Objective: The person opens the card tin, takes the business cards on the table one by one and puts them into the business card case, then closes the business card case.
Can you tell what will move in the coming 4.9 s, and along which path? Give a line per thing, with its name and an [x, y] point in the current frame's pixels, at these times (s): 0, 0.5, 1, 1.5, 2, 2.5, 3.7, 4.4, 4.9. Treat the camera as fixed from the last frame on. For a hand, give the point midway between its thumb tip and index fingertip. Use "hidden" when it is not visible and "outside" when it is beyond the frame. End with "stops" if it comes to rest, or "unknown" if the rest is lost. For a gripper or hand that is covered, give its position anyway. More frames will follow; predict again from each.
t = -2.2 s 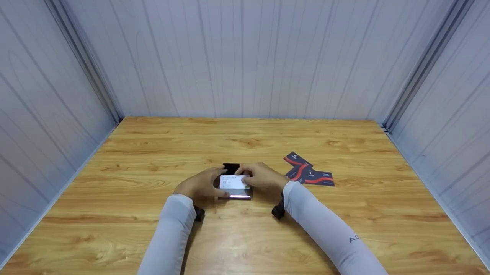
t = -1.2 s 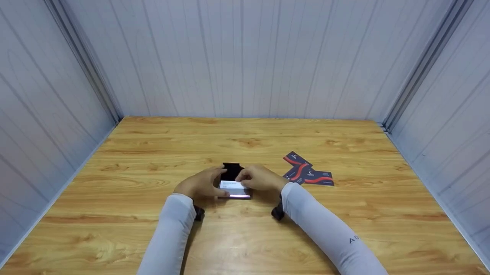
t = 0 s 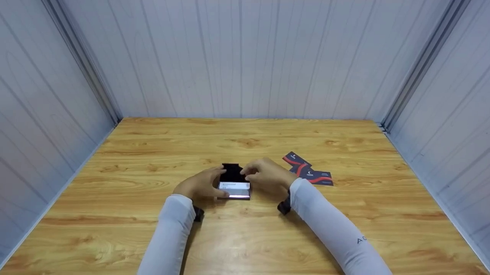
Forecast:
dark business card with red stripe: [317, 178] [317, 178] [317, 178] [316, 177] [317, 178] [318, 176] [297, 167] [258, 170] [239, 175]
right hand: [241, 175] [271, 163] [304, 170] [314, 176] [317, 177] [315, 172] [298, 161] [259, 162] [240, 167]

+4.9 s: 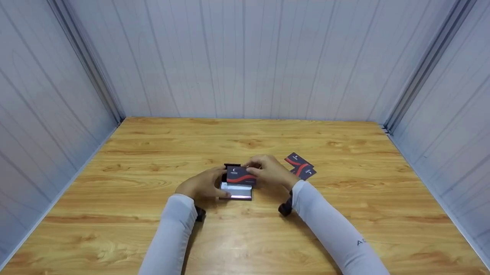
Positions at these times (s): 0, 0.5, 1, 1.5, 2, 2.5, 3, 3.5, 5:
dark business card with red stripe: [241, 176] [237, 180] [236, 185] stops
right hand: [242, 168] [236, 172] [236, 180] [237, 184] [239, 182] [268, 166] [295, 165] [300, 170] [302, 166]

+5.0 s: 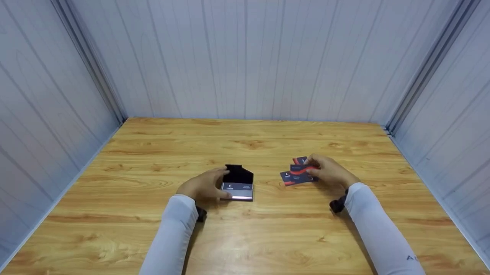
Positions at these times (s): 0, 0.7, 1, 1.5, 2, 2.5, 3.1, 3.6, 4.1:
dark business card with red stripe: [303, 173] [292, 171] [281, 174] [256, 173] [239, 177] [238, 181] [237, 186] stops
right hand: [303, 167] [293, 163] [282, 165] [257, 166] [240, 169] [237, 174] [237, 184] stops

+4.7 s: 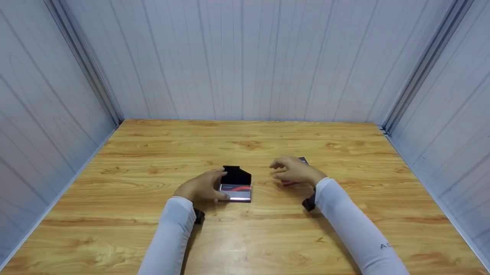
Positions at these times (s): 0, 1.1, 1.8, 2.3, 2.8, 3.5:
dark business card with red stripe: [289, 182] [294, 180] [292, 179] [283, 174] [264, 172] [240, 178]
right hand: [268, 170] [290, 177] [287, 173] [279, 165] [264, 164] [241, 170]

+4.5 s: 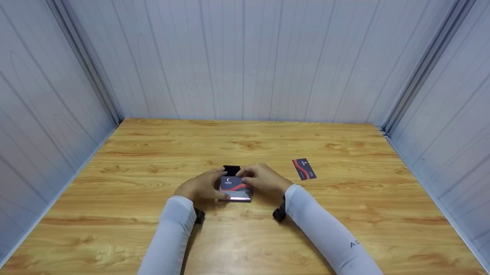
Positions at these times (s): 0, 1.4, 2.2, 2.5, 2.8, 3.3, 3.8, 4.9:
dark business card with red stripe: [304, 169] [304, 169] [302, 167] [304, 168] [303, 167] [300, 166] [297, 167] [266, 169]
right hand: [237, 177] [260, 170] [301, 164] [304, 166] [302, 166] [299, 166] [298, 160] [268, 161]

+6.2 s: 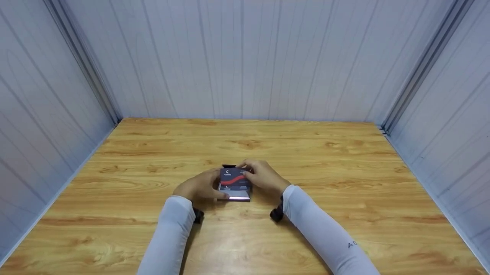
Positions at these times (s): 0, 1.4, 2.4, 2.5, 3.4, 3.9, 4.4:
dark business card with red stripe: [235, 177] [235, 187] stops
left hand: [228, 184] [226, 181] [225, 178] [225, 176] [223, 162] stops
right hand: [237, 169] [241, 183] [246, 190] stops

